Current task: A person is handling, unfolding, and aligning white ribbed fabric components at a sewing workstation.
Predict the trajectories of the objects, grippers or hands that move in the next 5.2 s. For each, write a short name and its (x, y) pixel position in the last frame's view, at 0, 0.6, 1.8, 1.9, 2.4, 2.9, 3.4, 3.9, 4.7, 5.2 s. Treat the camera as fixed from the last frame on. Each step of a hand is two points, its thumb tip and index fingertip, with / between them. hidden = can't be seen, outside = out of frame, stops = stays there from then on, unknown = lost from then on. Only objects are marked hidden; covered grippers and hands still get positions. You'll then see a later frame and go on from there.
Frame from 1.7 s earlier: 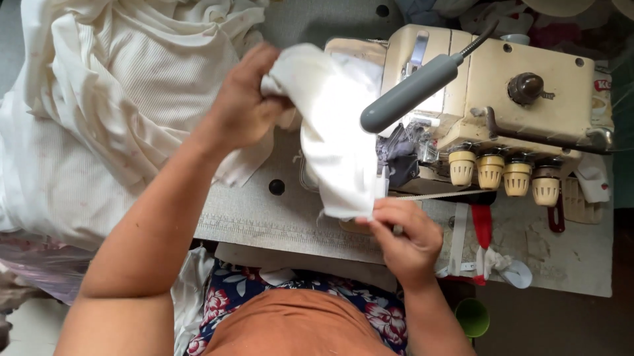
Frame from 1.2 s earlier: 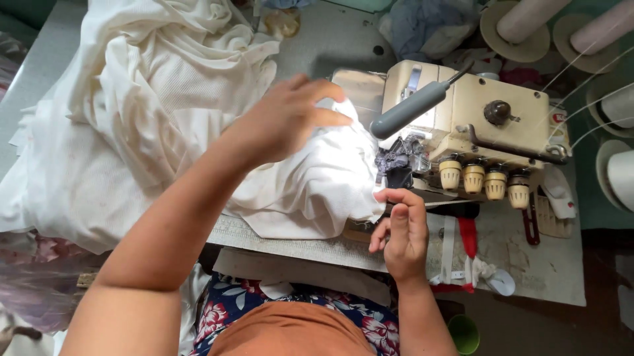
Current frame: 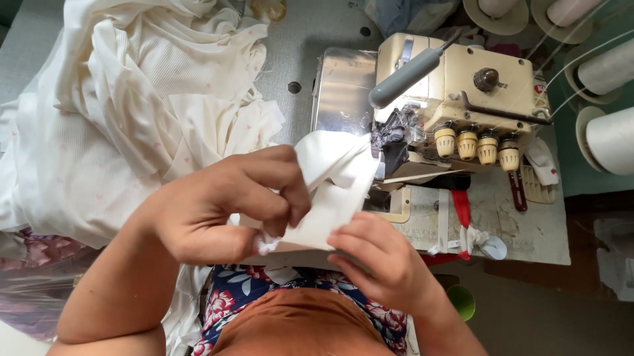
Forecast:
white ribbed garment: (307, 183) (283, 157) (295, 143) (297, 144) (287, 144) (282, 156) (292, 155) (293, 163) (272, 178) hidden
left hand: (258, 237)/(267, 243) (337, 194)/(327, 190) (336, 206)/(355, 189) (334, 196)/(348, 192) (336, 164)/(345, 159) (354, 236)/(327, 229) (347, 186)/(347, 188) (350, 204)/(359, 188) (329, 224)/(331, 208) (101, 162)/(108, 150)
right hand: (338, 249)/(332, 239) (371, 254)/(370, 255) (376, 249)/(359, 245) (377, 271)/(360, 261) (379, 219)/(365, 214) (368, 199)/(359, 193) (376, 201)/(367, 196) (374, 221)/(367, 216) (389, 185)/(396, 200) (410, 268)/(410, 273)

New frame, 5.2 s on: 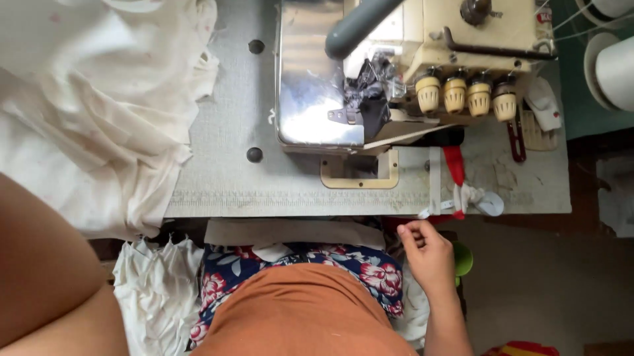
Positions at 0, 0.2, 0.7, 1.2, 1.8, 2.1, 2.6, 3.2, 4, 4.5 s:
white ribbed fabric band: hidden hidden (303, 238) (282, 254) (345, 278) (358, 268) (350, 253) (334, 139) (345, 96) (360, 168)
left hand: (41, 148)/(47, 133) (188, 229)/(208, 219) (202, 244)/(203, 240) (212, 270)/(198, 264) (336, 276)/(342, 261) (352, 266)/(345, 269) (341, 255)/(343, 251) (327, 126)/(321, 128) (327, 66)/(320, 66) (307, 263)/(309, 248)
right hand: (401, 228)/(403, 233) (386, 243)/(386, 238) (393, 255)/(398, 249) (365, 265)/(365, 257) (360, 281)/(362, 266) (382, 264)/(368, 244) (358, 258)/(371, 222) (378, 145)/(402, 121) (391, 110)/(407, 110) (364, 149)/(360, 164)

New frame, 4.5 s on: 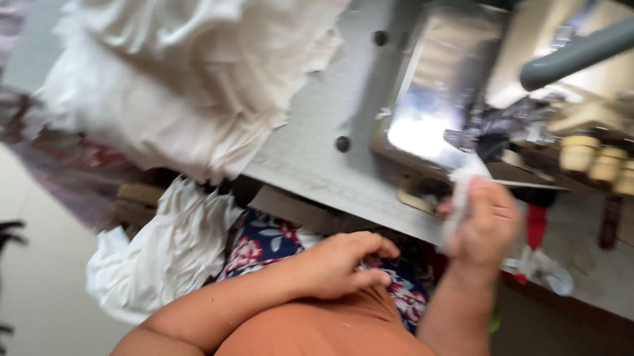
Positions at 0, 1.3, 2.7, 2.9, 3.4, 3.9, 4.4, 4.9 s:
white ribbed fabric band: (460, 198) hidden (404, 264) (426, 252) (506, 220) (454, 221) (438, 237) (423, 248)
white ribbed garment: hidden (145, 258) (283, 86) (302, 96) (324, 78) (324, 121) (343, 122) (343, 122)
left hand: (382, 271)/(386, 257) (171, 223)/(169, 222) (451, 30)/outside (453, 122)/(471, 96) (442, 104)/(455, 105) (341, 93)/(347, 104) (435, 260)/(422, 251) (423, 241)/(438, 227)
right hand: (472, 181)/(461, 194) (308, 256)/(310, 233) (449, 203)/(439, 194) (429, 206)/(426, 212) (475, 194)/(482, 187) (421, 225)/(432, 220) (450, 250)/(479, 243) (440, 271)/(447, 268)

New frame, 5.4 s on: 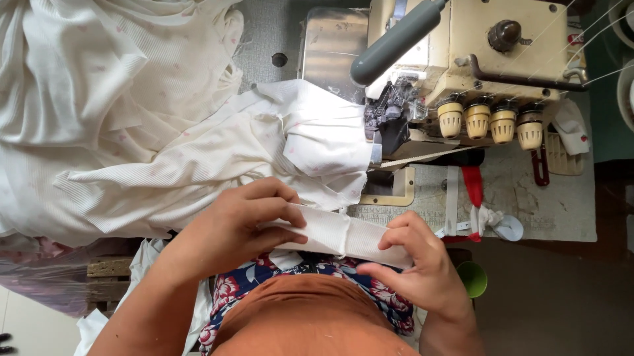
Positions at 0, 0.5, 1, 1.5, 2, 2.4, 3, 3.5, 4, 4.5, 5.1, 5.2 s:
white ribbed fabric band: (342, 235) (339, 216) (349, 189) (362, 168) (356, 162) (354, 144) (396, 179) (377, 186) (381, 185) (365, 180) (374, 190) (361, 192)
white ribbed garment: (233, 158) (233, 158) (233, 158) (250, 136) (254, 127) (266, 163) (270, 96) (270, 96) (256, 155) (269, 158) (323, 144) (308, 154)
left hand: (299, 236)/(297, 229) (306, 191)/(303, 177) (366, 125)/(368, 124) (363, 101)/(368, 85) (353, 83)/(365, 70) (312, 117)/(331, 116) (354, 203)/(377, 181) (355, 248)/(375, 259) (273, 94)/(279, 96) (302, 271)/(318, 262) (332, 252)/(325, 248) (318, 270)/(309, 265)
right hand: (364, 269)/(383, 250) (380, 231)/(390, 216) (361, 206)/(362, 203) (378, 198)/(396, 194) (377, 182)/(393, 181) (356, 186)/(385, 180) (374, 237)/(409, 214) (361, 273)/(364, 260) (393, 266)/(388, 256) (331, 244)/(334, 245) (347, 256)/(347, 243) (363, 228)/(368, 208)

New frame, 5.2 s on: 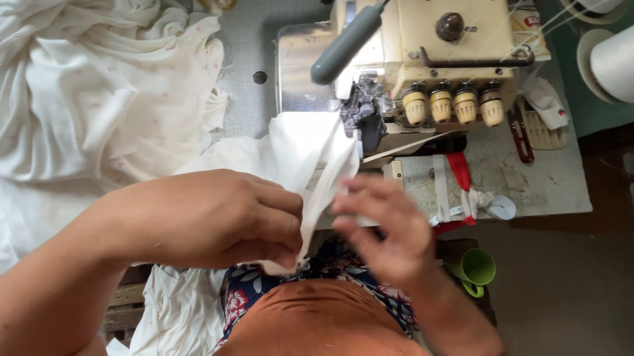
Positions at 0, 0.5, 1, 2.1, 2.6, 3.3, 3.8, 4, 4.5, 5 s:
white ribbed fabric band: (325, 188) (306, 194) (345, 177) (355, 155) (351, 150) (328, 183) (341, 195) (349, 200) (355, 183) (355, 152)
white ribbed garment: (263, 158) (219, 169) (262, 212) (285, 189) (279, 188) (219, 170) (263, 195) (275, 203) (285, 160) (293, 128)
left hand: (291, 262)/(285, 260) (277, 284)/(266, 281) (323, 170)/(317, 173) (336, 156)/(328, 151) (330, 153)/(320, 152) (313, 266)/(297, 265) (264, 228)/(250, 177) (254, 225)/(258, 205) (251, 171)/(248, 152) (245, 127)/(247, 99)
right hand: (335, 222)/(336, 203) (317, 212)/(309, 203) (346, 251)/(351, 247) (360, 180)/(374, 174) (356, 188)/(356, 172) (338, 282)/(336, 263) (322, 285)/(340, 276) (340, 307)/(364, 297) (345, 263)/(363, 256) (343, 208)/(355, 201)

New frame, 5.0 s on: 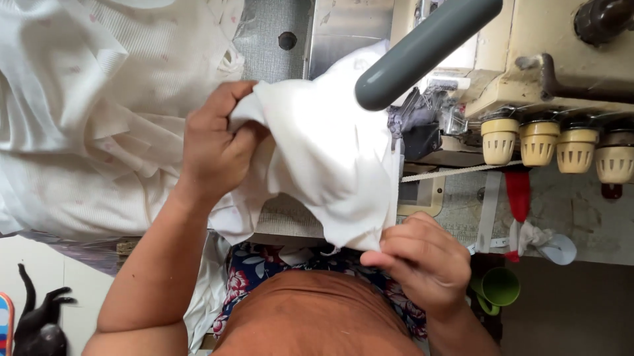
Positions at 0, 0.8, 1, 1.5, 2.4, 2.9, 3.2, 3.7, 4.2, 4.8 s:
white ribbed fabric band: (392, 188) (334, 214) (319, 221) (263, 246) (233, 304) (356, 267) (371, 236) (378, 223) (383, 213) (381, 177)
white ribbed garment: (312, 153) (276, 132) (270, 149) (241, 204) (160, 246) (220, 196) (261, 207) (277, 192) (265, 181) (252, 177)
left hand: (253, 125)/(259, 88) (187, 169)/(195, 138) (210, 82)/(255, 76) (14, 351)/(90, 341) outside (282, 279)/(272, 270) (318, 229)/(299, 218) (322, 220)/(308, 209) (347, 227)/(335, 210) (298, 273)/(282, 251)
right hand: (363, 262)/(380, 254) (401, 206)/(400, 177) (411, 190)/(400, 168) (395, 184)/(378, 170) (290, 270)/(268, 255) outside (363, 323)/(357, 330) (371, 307)/(367, 309) (385, 272)/(382, 275) (382, 215)/(374, 215)

